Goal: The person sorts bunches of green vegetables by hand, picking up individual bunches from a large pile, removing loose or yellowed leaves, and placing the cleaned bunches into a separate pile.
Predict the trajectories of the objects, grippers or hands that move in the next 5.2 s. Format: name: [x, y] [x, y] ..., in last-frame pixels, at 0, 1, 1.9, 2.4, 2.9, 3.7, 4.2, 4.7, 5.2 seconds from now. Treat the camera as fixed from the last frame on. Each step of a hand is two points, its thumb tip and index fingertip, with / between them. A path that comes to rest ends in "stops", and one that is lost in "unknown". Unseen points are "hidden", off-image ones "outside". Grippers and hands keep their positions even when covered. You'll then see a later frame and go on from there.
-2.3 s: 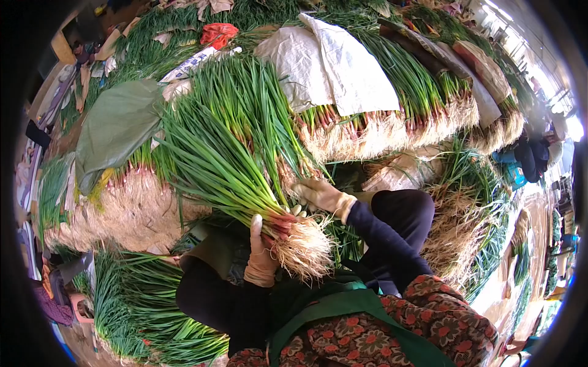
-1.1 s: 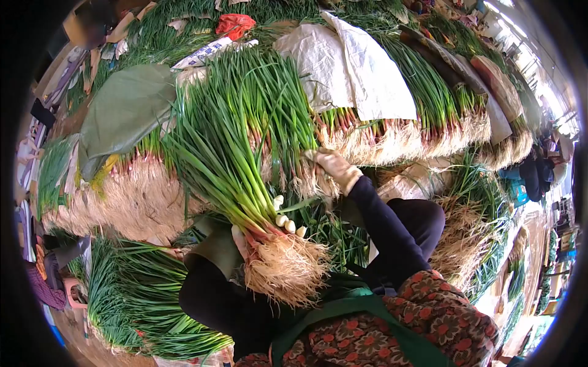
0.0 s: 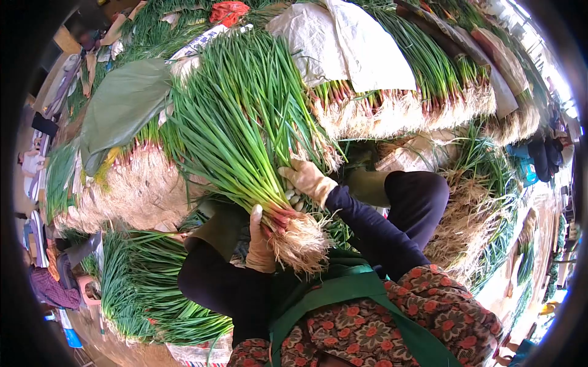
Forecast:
large bunch of green garlic: [246, 176] [239, 178] [235, 172] [235, 174] [221, 179] [240, 179] [233, 181] [243, 178] [251, 165]
single green garlic stalk: hidden hidden [298, 101] [315, 132] [322, 121] [309, 153] [483, 113] hidden hidden
left hand: [253, 209]/[279, 205] [240, 212]/[270, 190] [242, 198]/[273, 187] [235, 204]/[273, 186] [212, 215]/[252, 195] [234, 210]/[272, 188] [224, 215]/[265, 187] [237, 210]/[264, 181] [248, 207]/[274, 184]
right hand: [282, 172]/[286, 175] [286, 186]/[297, 172] [300, 127]/[303, 124] [324, 177]/[315, 178] [333, 201]/[318, 190] [294, 184]/[296, 180] [494, 151]/[491, 145] [382, 155]/[378, 149] [309, 203]/[304, 192]

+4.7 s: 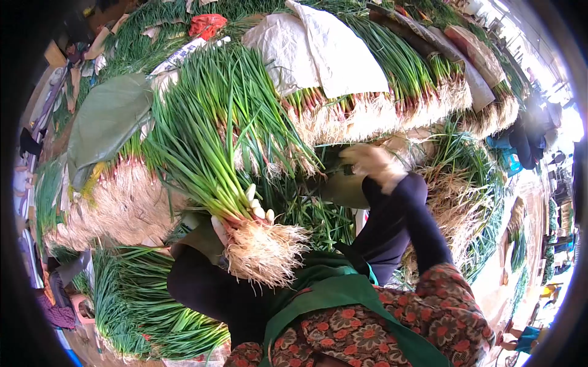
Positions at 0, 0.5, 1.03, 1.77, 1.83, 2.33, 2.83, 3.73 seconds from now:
large bunch of green garlic: [219, 185] [227, 174] [224, 179] [209, 191] [192, 193] [207, 190] [213, 188] [197, 185]
left hand: [215, 217]/[238, 187] [226, 214]/[249, 191] [223, 216]/[257, 196] [207, 225]/[237, 207] [189, 239]/[216, 213] [208, 223]/[242, 200] [211, 225]/[245, 196] [224, 222]/[246, 224]
right hand: [354, 156]/[350, 151] [285, 207]/[279, 197] [350, 141]/[343, 133] [281, 194]/[285, 195] [291, 216]/[296, 212] [256, 163]/[265, 160] [308, 195]/[314, 195] [250, 180]/[250, 185]

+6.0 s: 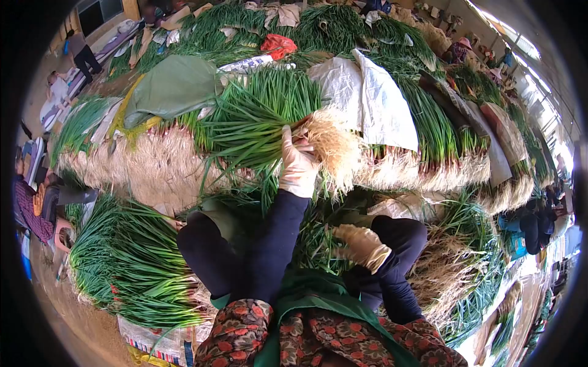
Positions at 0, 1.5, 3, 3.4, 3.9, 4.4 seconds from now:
large bunch of green garlic: [274, 133] [158, 301] hidden hidden hidden hidden
loose batch of green garlic: hidden [206, 146] [287, 113] [312, 116] [317, 124] [317, 124]
left hand: [286, 123]/[306, 127] [174, 306]/[178, 303] [286, 134]/[260, 135] [297, 121]/[305, 123] [290, 245]/[287, 242] [277, 197]/[279, 186]
right hand: [336, 240]/[337, 226] [251, 179]/[246, 173] [289, 140]/[306, 139] [326, 103]/[328, 94] [343, 187]/[342, 179] [308, 152]/[316, 153]

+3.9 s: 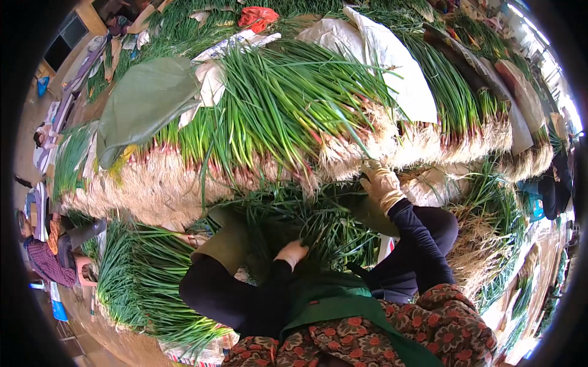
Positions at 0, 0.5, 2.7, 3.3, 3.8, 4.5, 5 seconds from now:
single green garlic stalk: hidden [290, 116] [222, 195] hidden hidden hidden hidden
small bunch of green garlic: hidden hidden hidden [287, 167] [280, 182] [232, 198] [258, 184]
left hand: [309, 247]/[305, 242] [286, 220]/[286, 205] [236, 223]/[242, 209] [152, 259]/[146, 253] [285, 217]/[291, 214] [248, 222]/[261, 211] [280, 225]/[290, 229]
right hand: [361, 183]/[359, 172] [313, 150]/[323, 147] [291, 252]/[283, 245] [294, 208]/[296, 208] [307, 233]/[307, 232] [329, 241]/[336, 240] [280, 215]/[280, 212]

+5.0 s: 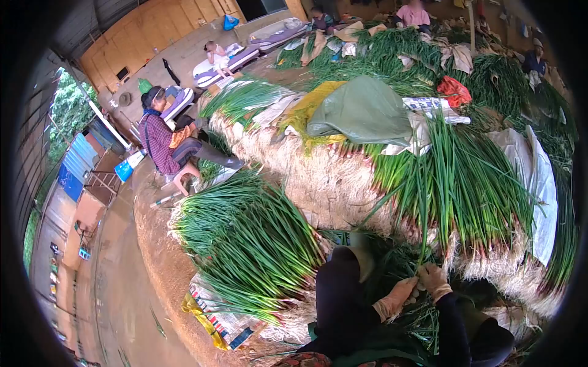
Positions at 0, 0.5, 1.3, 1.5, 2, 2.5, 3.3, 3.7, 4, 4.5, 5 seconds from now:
small bunch of green garlic: [424, 239] [429, 239] [418, 250] [417, 253] [421, 251] [438, 249] [421, 239] [430, 258] [477, 267] [452, 278] [419, 272]
left hand: [417, 278]/[420, 286] [421, 276]/[424, 281] [421, 271]/[428, 275] [418, 276]/[423, 281] [420, 271]/[422, 280] [423, 273]/[427, 282] [429, 272]/[436, 270] [437, 285]/[444, 286] [454, 308]/[452, 310] [440, 312]/[437, 315] [405, 290]/[416, 297]
right hand: [420, 271]/[421, 269] [431, 270]/[432, 274] [431, 275]/[433, 274] [422, 266]/[422, 267] [431, 260]/[425, 266] [411, 285]/[412, 287] [478, 253]/[481, 246] [426, 307]/[427, 300] [441, 298]/[443, 293] [438, 304]/[440, 301] [436, 290]/[438, 288]

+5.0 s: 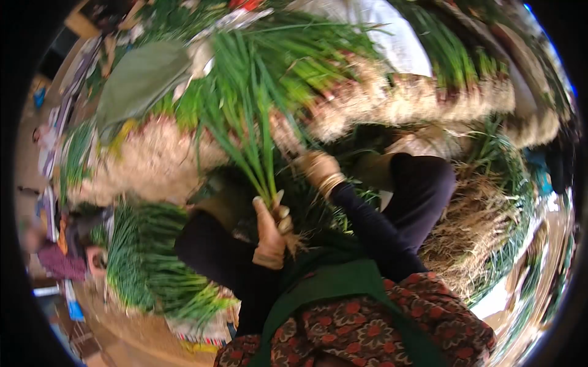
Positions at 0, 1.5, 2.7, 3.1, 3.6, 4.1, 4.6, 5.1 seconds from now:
small bunch of green garlic: [259, 172] [240, 154] [96, 266] [147, 218] [160, 212] hidden hidden hidden
left hand: [257, 200]/[282, 195] [263, 176]/[274, 168] [101, 261]/[102, 249] [155, 219]/[159, 212] [171, 219]/[173, 216] [134, 240]/[131, 228] [215, 169]/[225, 157] [230, 159]/[240, 152]
right hand: [301, 172]/[303, 169] [301, 191]/[301, 180] [289, 190]/[290, 198] [316, 210]/[320, 207] [311, 209]/[313, 203] [314, 231]/[306, 218] [309, 155]/[308, 146] [267, 117]/[274, 114]

